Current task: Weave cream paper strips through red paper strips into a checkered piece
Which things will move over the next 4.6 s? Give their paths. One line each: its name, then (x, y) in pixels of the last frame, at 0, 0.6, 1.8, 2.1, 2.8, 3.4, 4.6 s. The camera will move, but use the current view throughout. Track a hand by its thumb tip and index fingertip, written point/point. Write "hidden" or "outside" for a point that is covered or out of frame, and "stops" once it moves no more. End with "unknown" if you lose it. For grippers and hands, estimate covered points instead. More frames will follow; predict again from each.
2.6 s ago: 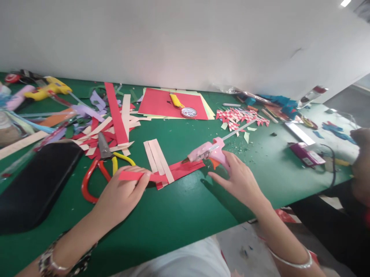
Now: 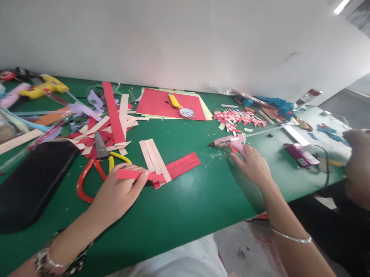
red paper strip: (140, 175) (177, 162) (180, 166) stops
left hand: (148, 171)/(147, 183) (158, 190)/(157, 184) (157, 199)/(163, 184) (158, 200)/(163, 184) (158, 201)/(164, 183) (158, 202)/(164, 184) (163, 176)/(158, 171)
right hand: (232, 154)/(239, 153) (170, 166)/(165, 167) (197, 163)/(194, 167) (197, 162)/(195, 166) (208, 155)/(201, 156) (189, 180)/(178, 175) (162, 160)/(154, 163)

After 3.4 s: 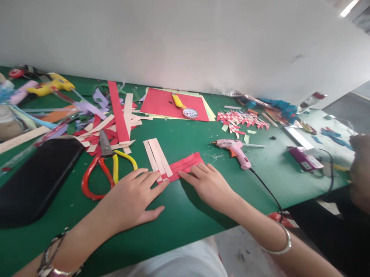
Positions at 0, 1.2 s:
left hand: (160, 201)/(167, 183) (167, 175)/(161, 170)
right hand: (191, 179)/(180, 174) (167, 159)/(158, 162)

